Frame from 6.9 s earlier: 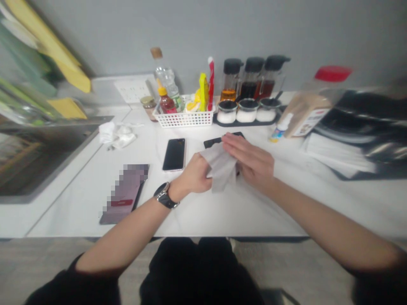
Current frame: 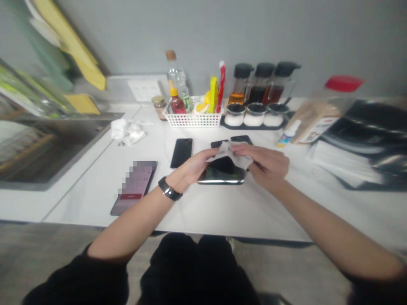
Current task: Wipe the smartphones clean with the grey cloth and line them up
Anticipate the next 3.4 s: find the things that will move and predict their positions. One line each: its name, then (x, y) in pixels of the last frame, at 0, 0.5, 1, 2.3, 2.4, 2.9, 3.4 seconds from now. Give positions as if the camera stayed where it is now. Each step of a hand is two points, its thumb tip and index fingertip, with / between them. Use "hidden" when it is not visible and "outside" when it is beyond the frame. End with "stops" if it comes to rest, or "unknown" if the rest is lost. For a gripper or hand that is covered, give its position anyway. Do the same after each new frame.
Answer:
white smartphone: (222, 170) (231, 151) (227, 147) (227, 156) stops
grey cloth: (232, 154) (243, 151) (249, 144) (232, 153) (228, 160) (238, 149) (234, 152)
left hand: (223, 147)/(229, 149) (228, 153)/(231, 159) (227, 162)/(233, 178) (224, 156)/(226, 146) stops
right hand: (240, 160)/(231, 153) (240, 150)/(244, 141) (239, 150)/(239, 144) (241, 162)/(231, 148) (237, 164)/(227, 151) (243, 160)/(236, 144) (242, 161)/(236, 144)

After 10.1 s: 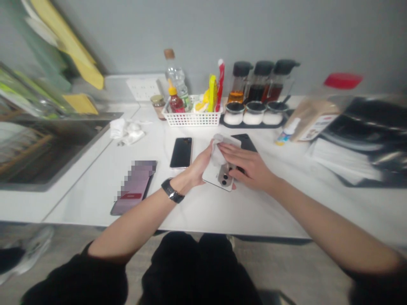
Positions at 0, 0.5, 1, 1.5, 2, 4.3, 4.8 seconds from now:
white smartphone: (220, 168) (219, 167) (221, 168) (220, 164) (220, 163) (222, 167) (220, 157)
grey cloth: (223, 147) (219, 149) (223, 147) (215, 158) (216, 154) (219, 150) (215, 163)
right hand: (226, 175)/(215, 152) (227, 180)/(215, 156) (227, 176)/(216, 151) (228, 185)/(213, 160) (226, 189)/(214, 161) (234, 181)/(216, 158) (228, 182)/(211, 167)

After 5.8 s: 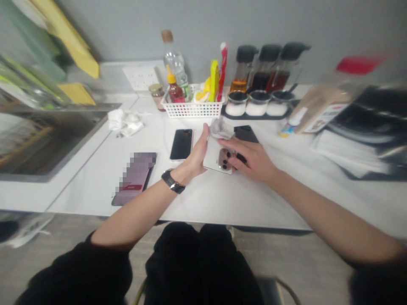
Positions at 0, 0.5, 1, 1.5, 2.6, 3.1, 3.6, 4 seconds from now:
white smartphone: (219, 152) (219, 152) (219, 152) (219, 152) (234, 131) (230, 145) (220, 136) (219, 142)
grey cloth: (222, 130) (205, 154) (220, 133) (223, 134) (250, 113) (250, 118) (251, 124) (251, 128)
right hand: (226, 167)/(216, 149) (227, 176)/(214, 160) (230, 164)/(218, 149) (239, 146)/(231, 147) (256, 121)/(244, 113) (239, 135)/(233, 132) (232, 143)/(227, 135) (252, 123)/(249, 119)

